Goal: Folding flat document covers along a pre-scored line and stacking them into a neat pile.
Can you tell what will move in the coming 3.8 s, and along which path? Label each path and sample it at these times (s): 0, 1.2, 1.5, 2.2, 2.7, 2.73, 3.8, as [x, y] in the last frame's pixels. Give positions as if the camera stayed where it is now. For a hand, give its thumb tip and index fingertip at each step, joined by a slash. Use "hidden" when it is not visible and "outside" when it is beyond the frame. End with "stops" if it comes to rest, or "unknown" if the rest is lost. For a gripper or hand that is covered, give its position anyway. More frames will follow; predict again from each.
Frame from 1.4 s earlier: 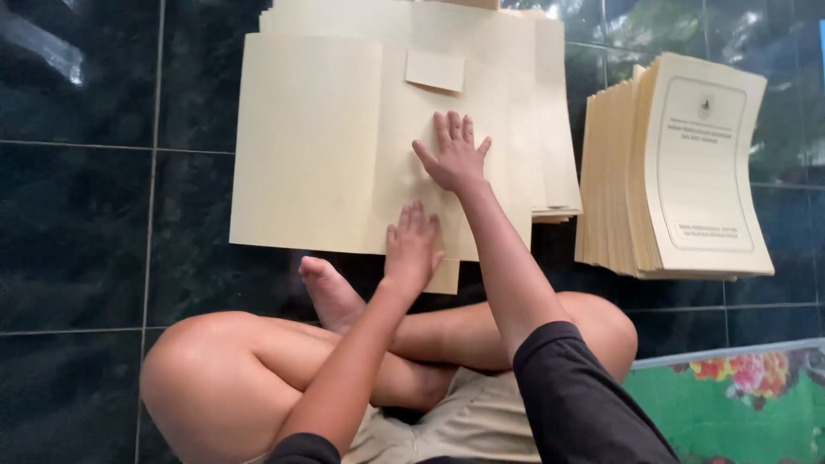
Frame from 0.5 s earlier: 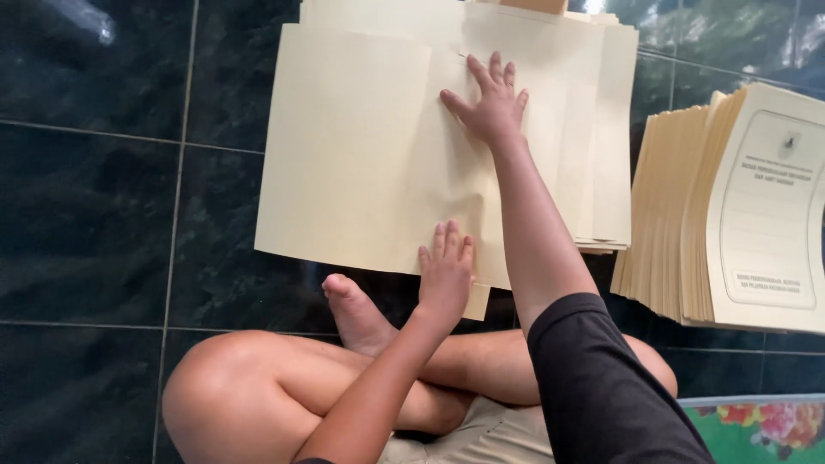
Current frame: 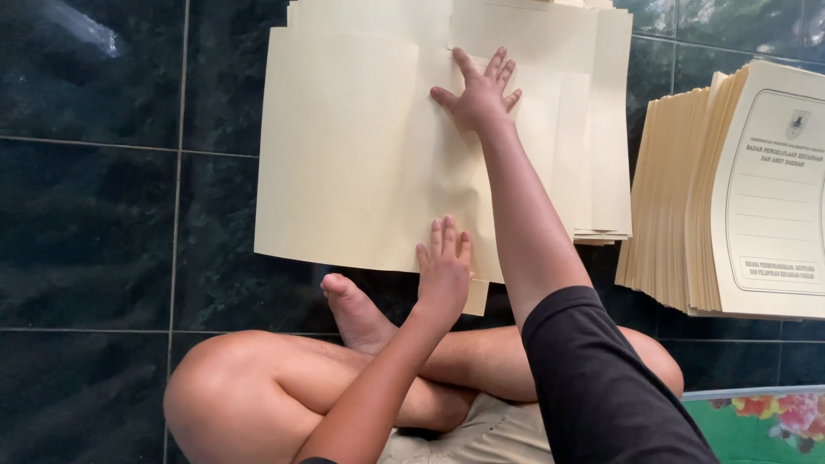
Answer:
cream document folder: [415, 155] [402, 133] [400, 131] [418, 114] [407, 97] [408, 93] [348, 59]
cream document folder: [777, 191] [777, 191] [777, 191] [777, 191] [777, 191] [777, 191] [735, 218]
left hand: [471, 273]/[463, 233] [463, 286]/[459, 242] [453, 320]/[454, 263] [456, 265]/[466, 239] [487, 253]/[477, 216] [488, 254]/[477, 217] [693, 301]/[678, 280]
right hand: [433, 93]/[459, 51] [462, 227]/[472, 191] [488, 280]/[494, 259] [631, 245]/[636, 236] [566, 245]/[574, 229] [574, 244]/[583, 228] [818, 345]/[808, 346]

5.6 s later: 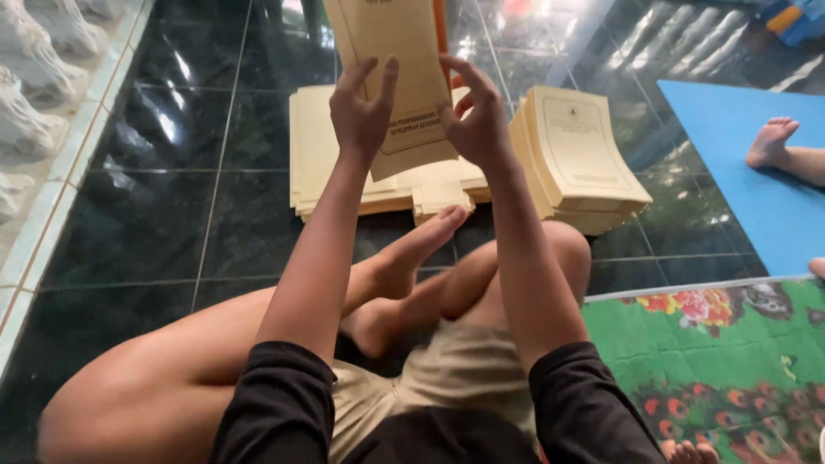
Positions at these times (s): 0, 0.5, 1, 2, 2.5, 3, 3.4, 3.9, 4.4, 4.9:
cream document folder: [397, 71] [415, 64] [407, 123] [398, 113] [378, 136] [367, 132] [395, 154] [379, 126] [367, 122] [367, 127]
left hand: [395, 66]/[379, 64] [411, 100]/[409, 102] [406, 135]/[399, 131] [343, 114]/[345, 114] [434, 187]/[431, 161] [414, 185]/[422, 145] [427, 203]/[449, 190] [425, 157]/[440, 143] [422, 157]/[422, 128] [425, 165]/[410, 127]
right hand: [446, 106]/[440, 59] [409, 132]/[404, 112] [439, 126]/[430, 139] [461, 146]/[462, 135] [452, 144]/[468, 135] [447, 126]/[449, 130] [485, 126]/[482, 131] [446, 123]/[446, 125] [451, 141]/[455, 137] [452, 139]/[451, 142]

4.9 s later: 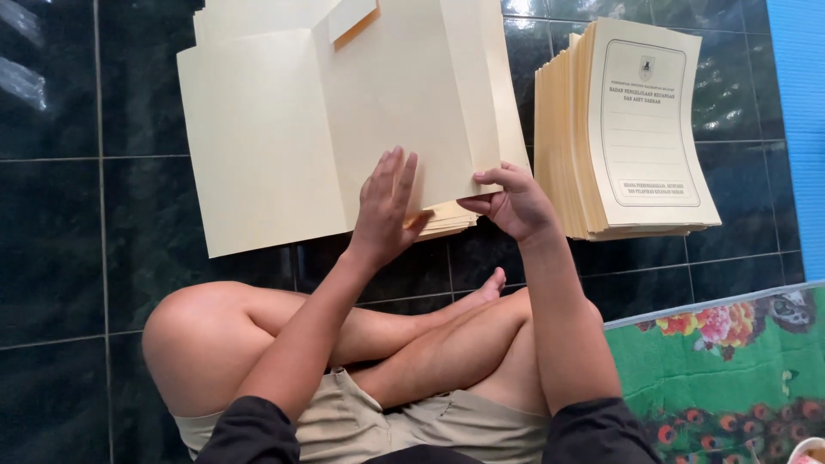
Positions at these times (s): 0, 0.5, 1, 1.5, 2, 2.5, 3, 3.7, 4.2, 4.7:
cream document folder: [338, 129] [346, 141] [378, 177] [312, 159] [282, 123] [324, 109] [336, 129] [338, 206] [390, 216] [413, 143]
left hand: [432, 213]/[414, 154] [415, 225]/[437, 186] [441, 276]/[436, 228] [416, 252]/[414, 210] [418, 246]/[415, 207] [419, 242]/[417, 203] [419, 241]/[417, 202] [391, 287]/[413, 212] [357, 262]/[384, 204] [379, 206]/[384, 193]
right hand: [481, 176]/[477, 169] [471, 189]/[467, 175] [492, 175]/[524, 147] [391, 162]/[419, 136] [387, 104]/[412, 83] [391, 103]/[396, 84] [419, 104]/[442, 89] [494, 207]/[513, 188] [521, 195]/[531, 182] [509, 187]/[518, 171]

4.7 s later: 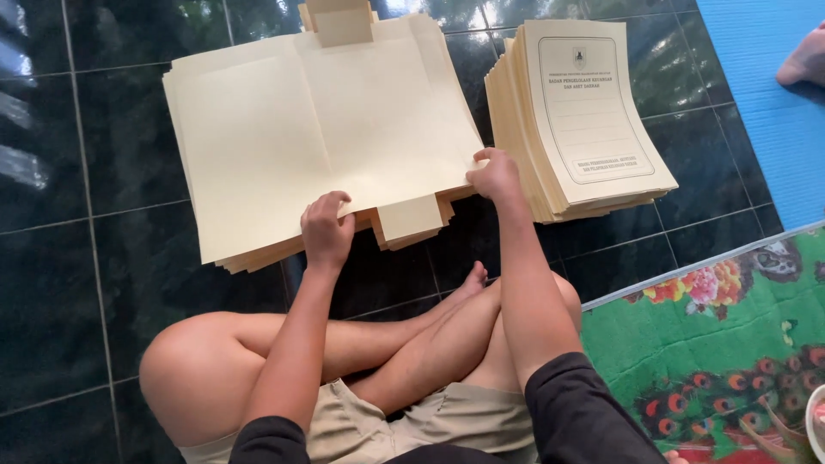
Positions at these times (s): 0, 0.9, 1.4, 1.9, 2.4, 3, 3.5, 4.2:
cream document folder: [329, 139] [361, 136] [264, 152] stops
cream document folder: [593, 112] [596, 116] [573, 120] [361, 171] [389, 158] [382, 173] [376, 170] [386, 155]
left hand: [348, 215]/[350, 202] [379, 220]/[373, 215] [393, 222]/[389, 218] [364, 213]/[362, 198] [365, 216]/[355, 194] [401, 237]/[371, 193] [397, 225]/[371, 193] [367, 209]/[335, 181]
right hand: [469, 178]/[476, 162] [523, 160]/[538, 148] [532, 171]/[525, 164] [398, 185]/[405, 168] [464, 145]/[454, 139] [379, 203]/[392, 187] [378, 206]/[390, 187] [454, 167]/[460, 148]

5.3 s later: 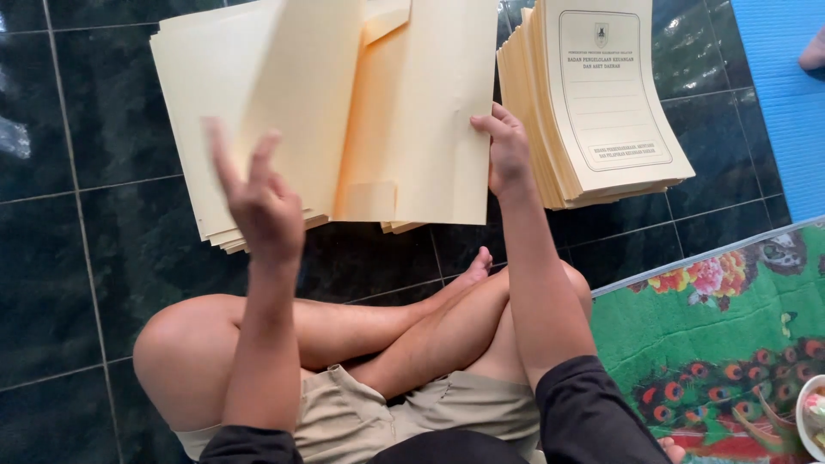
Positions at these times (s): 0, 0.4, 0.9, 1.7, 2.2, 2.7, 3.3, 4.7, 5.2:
cream document folder: [355, 110] [342, 133] [332, 135] [327, 140] [335, 153] [343, 159] [338, 142] [336, 132] [333, 139]
left hand: [259, 174]/[280, 136] [449, 256]/[433, 185] [447, 253]/[427, 185] [410, 238]/[434, 189] [410, 255]/[452, 234] [406, 285]/[446, 270] [412, 263]/[454, 230] [414, 221]/[420, 180] [437, 264]/[407, 165]
right hand: [476, 122]/[475, 106] [467, 149]/[453, 131] [457, 116]/[435, 138] [464, 100]/[441, 114] [467, 115]/[461, 115] [502, 102]/[508, 101] [467, 94]/[471, 92] [468, 134]/[477, 119] [446, 137]/[449, 124]

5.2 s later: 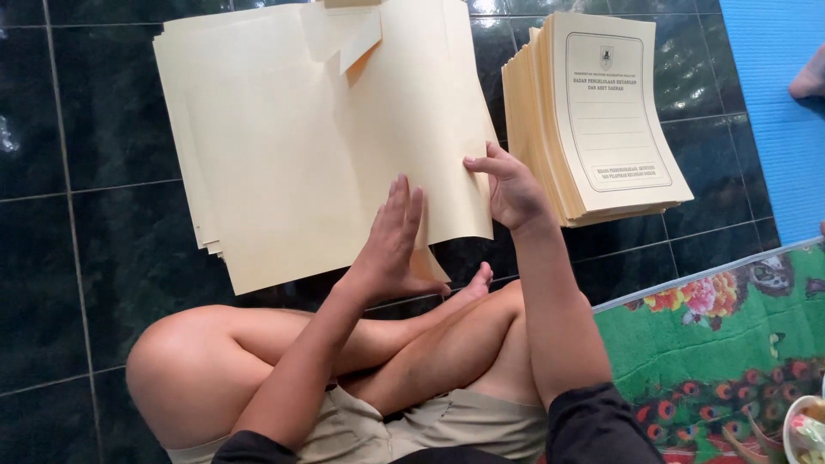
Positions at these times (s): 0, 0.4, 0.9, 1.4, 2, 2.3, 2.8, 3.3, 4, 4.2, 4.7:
cream document folder: [346, 155] [344, 148] [337, 158] [334, 164] [334, 166] [334, 162] [340, 165] [337, 161] [328, 157] [330, 165] [324, 169]
left hand: [446, 287]/[420, 185] [405, 234]/[423, 184] [412, 245]/[439, 198] [447, 265]/[449, 216] [406, 249]/[396, 206] [400, 254]/[398, 204] [404, 252]/[401, 207] [404, 250]/[397, 201] [400, 252]/[395, 204] [416, 269]/[398, 208] [404, 324]/[398, 239]
right hand: [462, 159]/[466, 145] [463, 165]/[463, 145] [469, 164]/[470, 143] [481, 159]/[493, 140] [422, 178]/[428, 155] [385, 144]/[400, 121] [355, 93]/[378, 69] [351, 88]/[359, 64] [361, 108]/[404, 83] [385, 156]/[419, 116] [443, 227]/[471, 189]

